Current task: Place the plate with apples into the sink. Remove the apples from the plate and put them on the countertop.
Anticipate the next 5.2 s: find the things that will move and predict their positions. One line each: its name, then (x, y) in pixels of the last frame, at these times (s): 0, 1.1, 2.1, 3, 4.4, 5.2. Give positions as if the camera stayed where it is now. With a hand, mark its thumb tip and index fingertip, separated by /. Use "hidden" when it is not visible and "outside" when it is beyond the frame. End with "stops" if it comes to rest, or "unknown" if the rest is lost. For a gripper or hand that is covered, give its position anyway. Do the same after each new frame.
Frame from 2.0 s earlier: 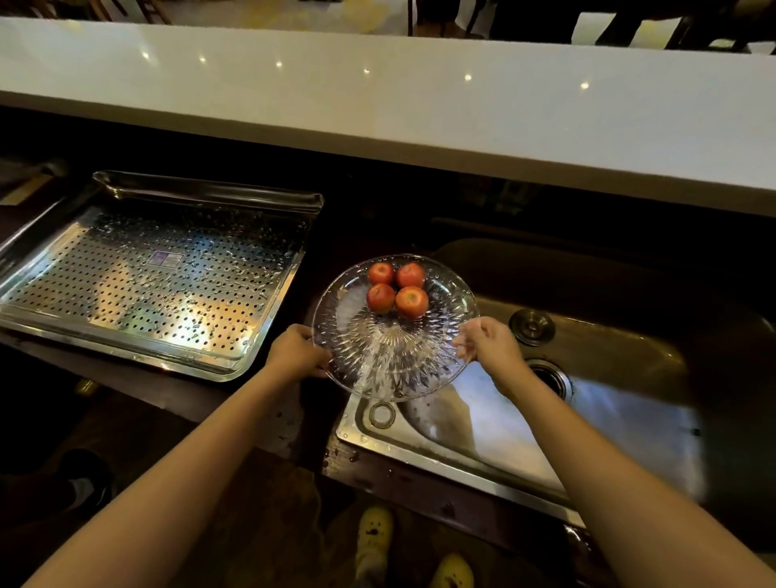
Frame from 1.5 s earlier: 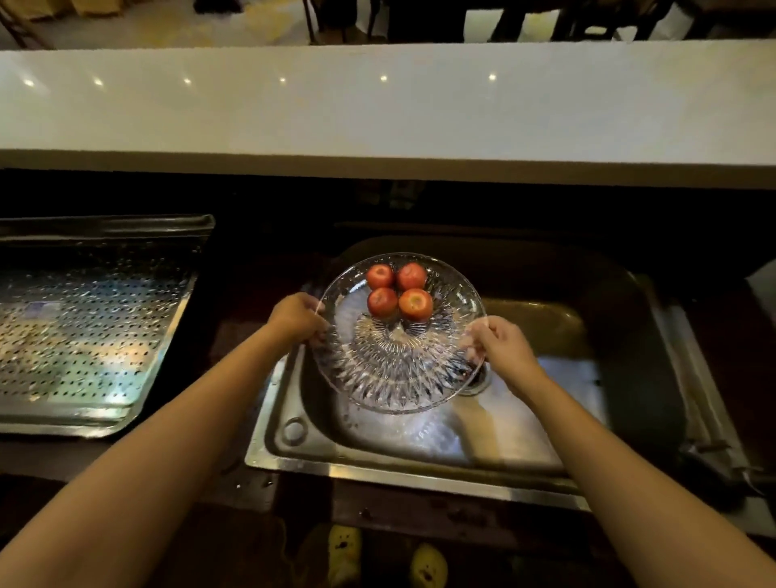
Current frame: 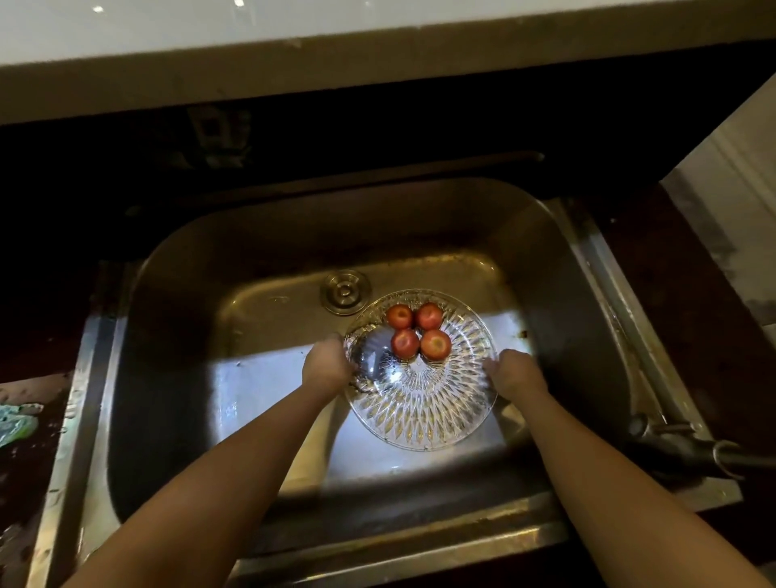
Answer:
dark red apple: (405, 344) (388, 316) outside outside stops
large orange-red apple: (435, 346) (426, 317) outside outside stops
small red apple: (399, 318) hidden (362, 331) (362, 331) (401, 317) (398, 192)
small red apple: (428, 316) hidden (402, 337) (402, 337) (427, 321) (488, 187)
left hand: (353, 365)/(341, 351) (397, 334)/(382, 302) outside outside (403, 335)/(400, 313) (428, 212)/(401, 149)
right hand: (488, 356)/(498, 370) (419, 339)/(425, 303) outside outside (423, 334)/(429, 304) (462, 229)/(454, 155)

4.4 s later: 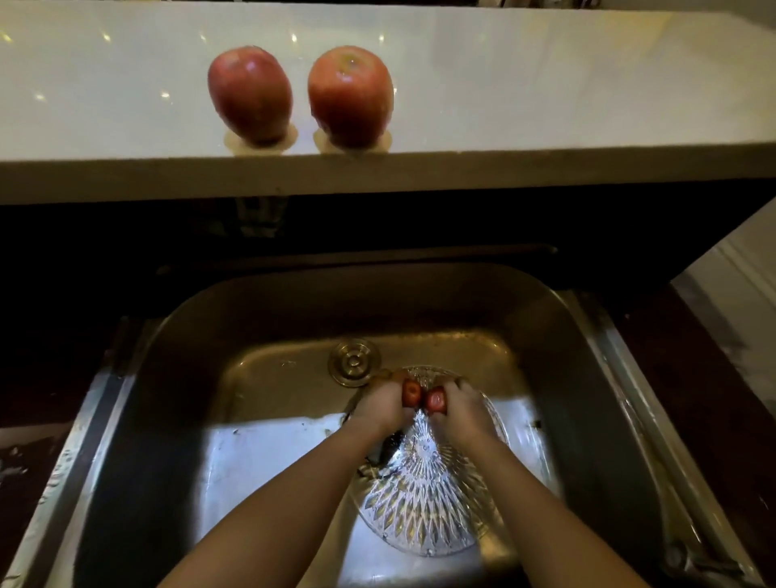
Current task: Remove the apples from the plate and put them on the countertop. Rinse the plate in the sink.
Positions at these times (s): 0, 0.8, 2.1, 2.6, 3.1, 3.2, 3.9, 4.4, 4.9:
clear patterned glass plate: (427, 467) (427, 467) (427, 467) (427, 467) (422, 455) (423, 454) (447, 401) (515, 408) (542, 409)
small red apple: (410, 393) (431, 288) (455, 77) (451, 83) stops
small red apple: (436, 399) (520, 294) (524, 91) stops
left hand: (411, 413)/(409, 388) (461, 313)/(437, 251) (481, 60)/(448, 11) (398, 321)/(382, 290) (359, 448)/(334, 434) (365, 444)/(342, 436) (336, 353)/(345, 356) (384, 340)/(395, 348) (403, 334)/(412, 340)
right hand: (432, 413)/(438, 382) (494, 333)/(486, 260) (496, 119)/(513, 55) (474, 289)/(498, 244) (495, 472)/(517, 453) (495, 468)/(517, 453) (572, 425)/(583, 415) (715, 530)/(683, 510) (723, 514)/(675, 516)

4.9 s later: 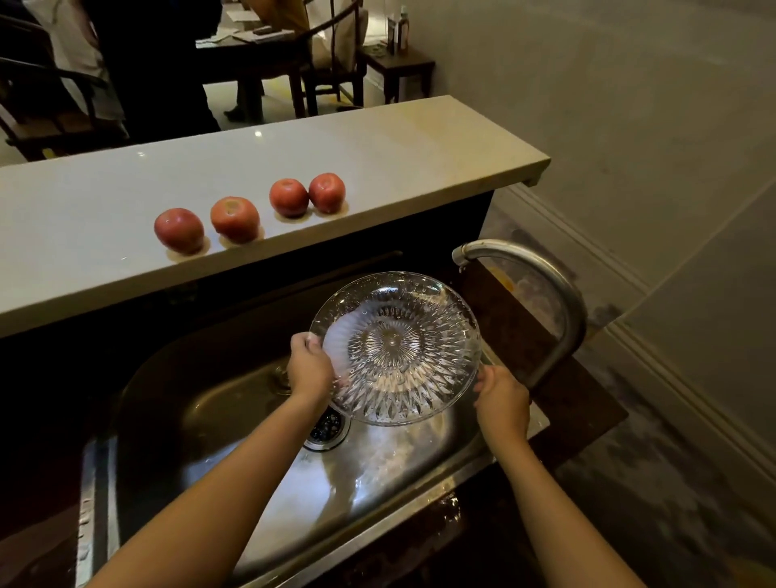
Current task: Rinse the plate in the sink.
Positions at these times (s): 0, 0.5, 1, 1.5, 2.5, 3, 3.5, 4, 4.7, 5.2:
clear patterned glass plate: (394, 348) (396, 354) (419, 339) (417, 343) (407, 335) (412, 322) (409, 318) (388, 319) (402, 295) (376, 339)
left hand: (310, 336)/(318, 338) (312, 335)/(320, 337) (382, 334)/(362, 301) (433, 307)/(433, 280) (446, 372)/(456, 333) (393, 336)/(385, 303) (408, 290)/(404, 267) (444, 290)/(442, 261) (373, 313)/(382, 307) (314, 307)/(323, 304)
right hand: (491, 367)/(478, 379) (492, 350)/(473, 366) (497, 343)/(477, 346) (499, 344)/(479, 347) (492, 329)/(471, 333) (494, 307)/(469, 316) (496, 310)/(469, 319) (476, 304)/(452, 314) (443, 270)/(428, 299) (445, 313)/(441, 335)

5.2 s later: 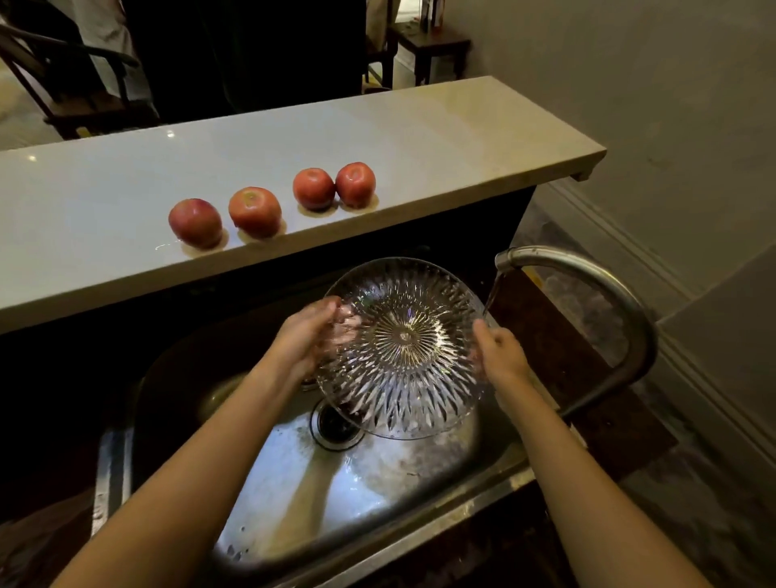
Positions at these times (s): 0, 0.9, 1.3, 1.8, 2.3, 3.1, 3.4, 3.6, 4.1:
clear patterned glass plate: (403, 347) (467, 324) (446, 339) (445, 337) (411, 344) (440, 330) (428, 344) (438, 333) (436, 346)
left hand: (336, 306)/(346, 304) (418, 294)/(408, 286) (476, 257)/(475, 245) (490, 277)/(485, 250) (359, 321)/(370, 328) (431, 334)/(414, 301) (465, 294)/(458, 259) (453, 337)/(442, 300) (375, 305)/(361, 317)
right hand: (478, 320)/(472, 343) (544, 287)/(521, 307) (522, 289)/(491, 296) (514, 283)/(487, 285) (405, 379)/(429, 389) (512, 318)/(489, 330) (517, 325)/(485, 342) (520, 314)/(488, 331) (523, 315)/(493, 336)

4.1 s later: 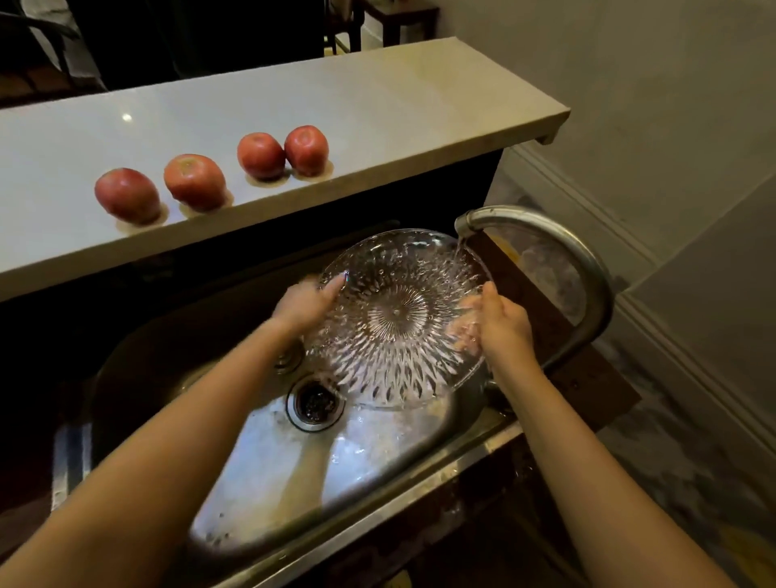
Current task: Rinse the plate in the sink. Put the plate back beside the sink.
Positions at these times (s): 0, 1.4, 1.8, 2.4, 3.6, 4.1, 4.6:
clear patterned glass plate: (399, 316) (362, 354) (307, 384) (55, 506) (26, 520) stops
dark red apple: (127, 195) (127, 195) (127, 195) (127, 195) (127, 195) (131, 194) (106, 201)
left hand: (341, 282)/(329, 295) (308, 300)/(304, 297) (203, 359)/(208, 355) outside outside (161, 208)/(138, 163) (138, 213)/(116, 171)
right hand: (488, 282)/(459, 305) (501, 370)/(490, 366) (395, 338)/(407, 336) (130, 392)/(134, 406) (105, 347)/(131, 333) (179, 266)/(171, 198) (216, 280)/(179, 210)

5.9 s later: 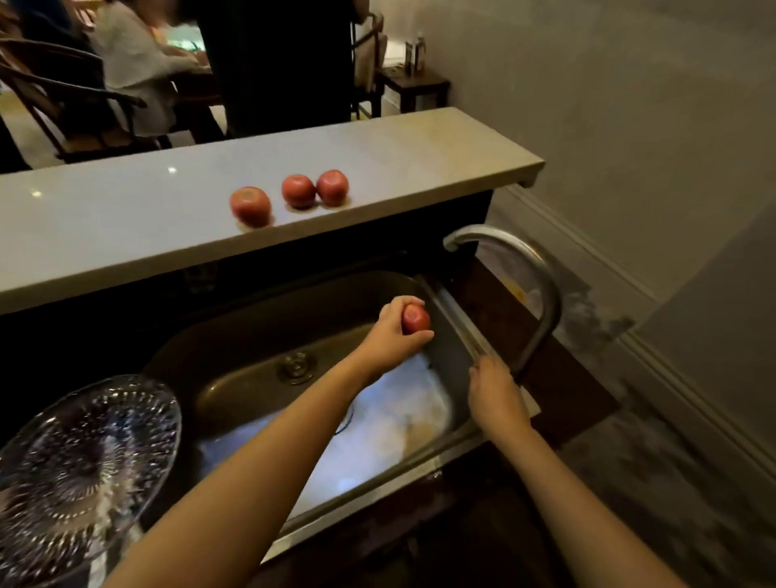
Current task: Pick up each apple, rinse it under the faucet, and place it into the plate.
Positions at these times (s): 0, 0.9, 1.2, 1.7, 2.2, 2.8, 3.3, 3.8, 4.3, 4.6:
dark red apple: (415, 319) (437, 297) (443, 295) (437, 272) hidden hidden (450, 285) (453, 288) (456, 290) (459, 289)
left hand: (429, 334)/(422, 303) (454, 311)/(444, 283) (445, 284)/(450, 280) (436, 258)/(451, 264) (450, 263)/(463, 265) (448, 262)/(460, 266) (452, 261)/(466, 276) (450, 258)/(458, 269) (460, 269)/(468, 282) (467, 265)/(470, 283)
right hand: (475, 366)/(475, 366) (486, 359)/(479, 353) (478, 344)/(477, 345) (437, 262)/(433, 268) (448, 264)/(432, 274) (459, 261)/(443, 271) (458, 265)/(440, 286) (455, 253)/(441, 267) (474, 353)/(474, 341) (484, 363)/(477, 355)

